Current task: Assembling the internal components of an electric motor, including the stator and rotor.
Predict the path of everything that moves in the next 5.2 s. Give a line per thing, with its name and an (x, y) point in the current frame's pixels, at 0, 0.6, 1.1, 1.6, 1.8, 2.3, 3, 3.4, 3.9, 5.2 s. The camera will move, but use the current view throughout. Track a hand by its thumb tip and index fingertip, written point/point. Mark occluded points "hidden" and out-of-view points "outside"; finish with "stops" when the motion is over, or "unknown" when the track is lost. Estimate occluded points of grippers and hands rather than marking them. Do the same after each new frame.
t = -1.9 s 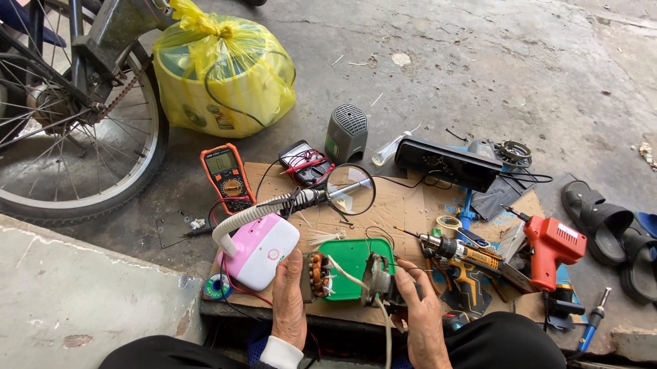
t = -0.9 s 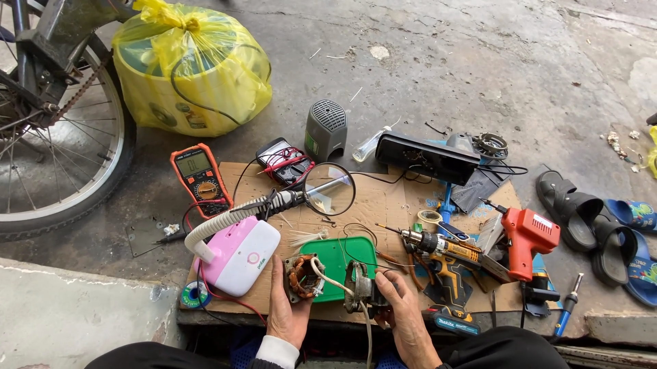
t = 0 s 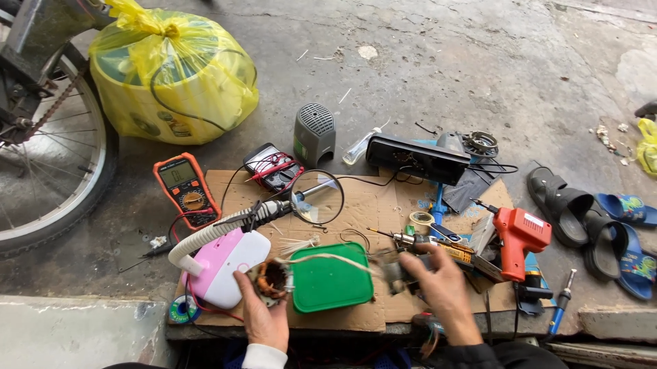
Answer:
copper-wound stator with white cable: (271, 281) (204, 317) (260, 306) (328, 284) (353, 267) (366, 262) (359, 268) (490, 180) (522, 194) hidden
metal motor rear end cover: (398, 271) (451, 256) (398, 273) stops
left hand: (235, 276)/(250, 264) (150, 328)/(174, 289) (225, 298)/(241, 290) (302, 266)/(318, 269) (333, 254)/(343, 248) (324, 252)/(324, 239) (267, 278)/(289, 276) (261, 267)/(263, 262) (294, 245)/(303, 242) (471, 145)/(455, 137)
right hand: (403, 255)/(415, 247) (460, 245)/(482, 249) (448, 265)/(451, 261) (358, 308)/(363, 286) (353, 283)/(352, 259) (364, 265)/(379, 246) (354, 271)/(377, 251) (508, 191)/(488, 156) (560, 191)/(523, 184) unknown

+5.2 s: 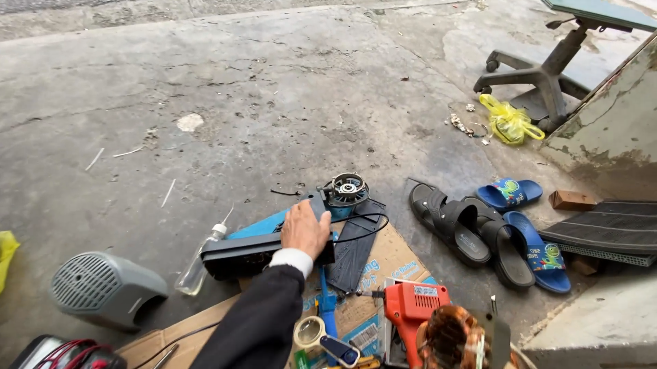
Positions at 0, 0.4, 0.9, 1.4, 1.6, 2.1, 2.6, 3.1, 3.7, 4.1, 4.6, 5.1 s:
black fan stand with round motor housing: (303, 231) (314, 220) (318, 166) outside hidden outside outside outside outside outside outside outside
left hand: (328, 214)/(311, 208) (335, 206)/(293, 200) (340, 156)/(295, 154) unknown

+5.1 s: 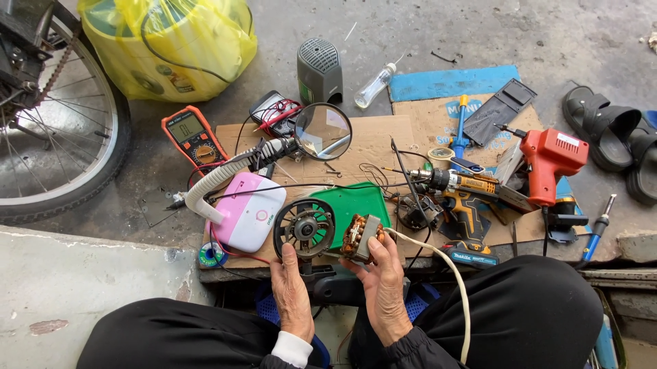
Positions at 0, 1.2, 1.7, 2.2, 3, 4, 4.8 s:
copper-wound stator with white cable: (362, 238) (350, 254) (350, 256) (353, 255) (351, 254) (349, 253) (364, 253)
black fan stand with round motor housing: (313, 269) (316, 254) (315, 252) (315, 252) (319, 253) (318, 253) (333, 258)
left hand: (284, 249)/(295, 251) (316, 263)/(311, 259) (315, 263)/(311, 247) (315, 262)/(311, 248) (319, 264)/(313, 249) (319, 264)/(313, 249) (322, 272)/(326, 251)
right hand: (371, 242)/(367, 225) (338, 270)/(374, 240) (339, 271)/(374, 241) (340, 271)/(380, 244) (338, 269)/(376, 240) (336, 267)/(373, 239) (357, 266)/(388, 238)

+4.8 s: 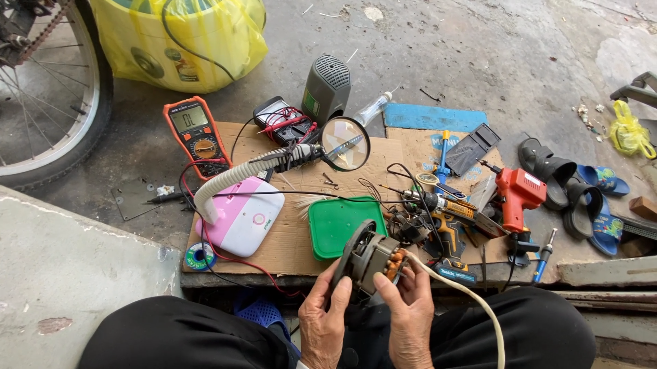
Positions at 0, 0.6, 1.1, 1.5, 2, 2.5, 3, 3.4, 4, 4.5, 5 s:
copper-wound stator with white cable: (383, 263) (422, 280) (425, 282) (415, 278) (412, 280) (396, 305) (395, 310) (399, 308) (401, 307) (402, 309) (395, 309)
black fan stand with round motor housing: (355, 266) (388, 294) (397, 280) (389, 278) (388, 277) (368, 300) (369, 301) (368, 303) (379, 298) stops
left hand: (346, 280)/(345, 260) (365, 280)/(371, 263) (388, 257)/(387, 259) (379, 259)/(380, 246) (384, 265)/(385, 248) (377, 301)/(358, 264) (380, 305)/(360, 264) (373, 306)/(356, 264) (389, 311)/(365, 259) (396, 313)/(369, 258) (389, 312)/(365, 254)
right hand: (380, 276)/(403, 251) (424, 285)/(428, 258) (427, 286)/(433, 260) (409, 292)/(421, 257) (405, 296)/(417, 260) (405, 322)/(389, 282) (409, 327)/(390, 283) (415, 326)/(389, 283) (397, 332)/(390, 275) (400, 335)/(388, 276) (386, 338)/(388, 278)

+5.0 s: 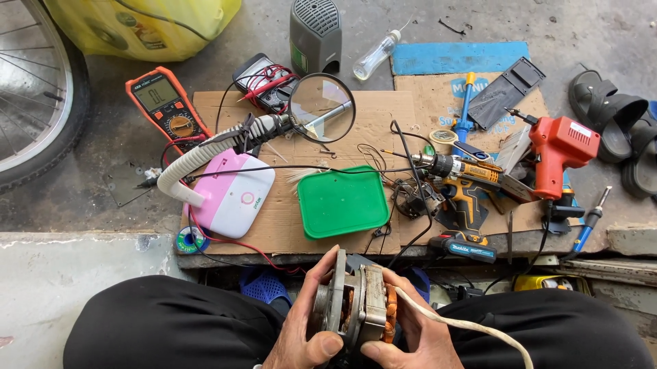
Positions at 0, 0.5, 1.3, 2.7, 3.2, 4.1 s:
copper-wound stator with white cable: (376, 306) (377, 306) (369, 285) (369, 290) (395, 286) (458, 226)
black fan stand with round motor housing: (339, 305) (340, 305) (339, 319) (338, 335) (354, 342) (413, 253)
left hand: (333, 340)/(338, 247) (337, 344)/(339, 249) (335, 300)/(334, 238) (333, 293)/(335, 237) (361, 285)/(354, 222) (458, 298)/(390, 174)
right hand: (360, 342)/(372, 268) (367, 341)/(371, 266) (365, 304)/(371, 254) (363, 309)/(369, 253) (394, 303)/(389, 241) (461, 240)/(457, 178)

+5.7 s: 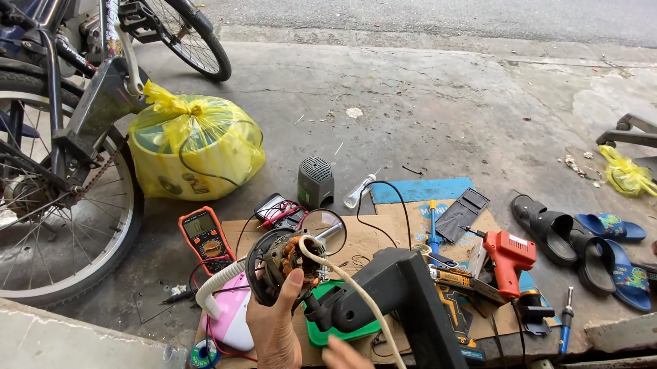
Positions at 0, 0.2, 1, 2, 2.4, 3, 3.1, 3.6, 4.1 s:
copper-wound stator with white cable: (293, 262) (295, 263) (377, 307) (410, 305) (381, 291) (378, 292) (378, 292) (410, 320) (407, 349)
black fan stand with round motor housing: (359, 297) (359, 294) (350, 299) (352, 294) (343, 286) (347, 280) (346, 282) (373, 308) (377, 339)
left hand: (298, 271)/(280, 262) (299, 275)/(279, 264) (342, 316)/(338, 280) (330, 291)/(328, 265) (333, 283)/(332, 267) (338, 288)/(341, 262) (341, 288)/(344, 261) (371, 329)/(364, 289) (375, 360)/(367, 315)

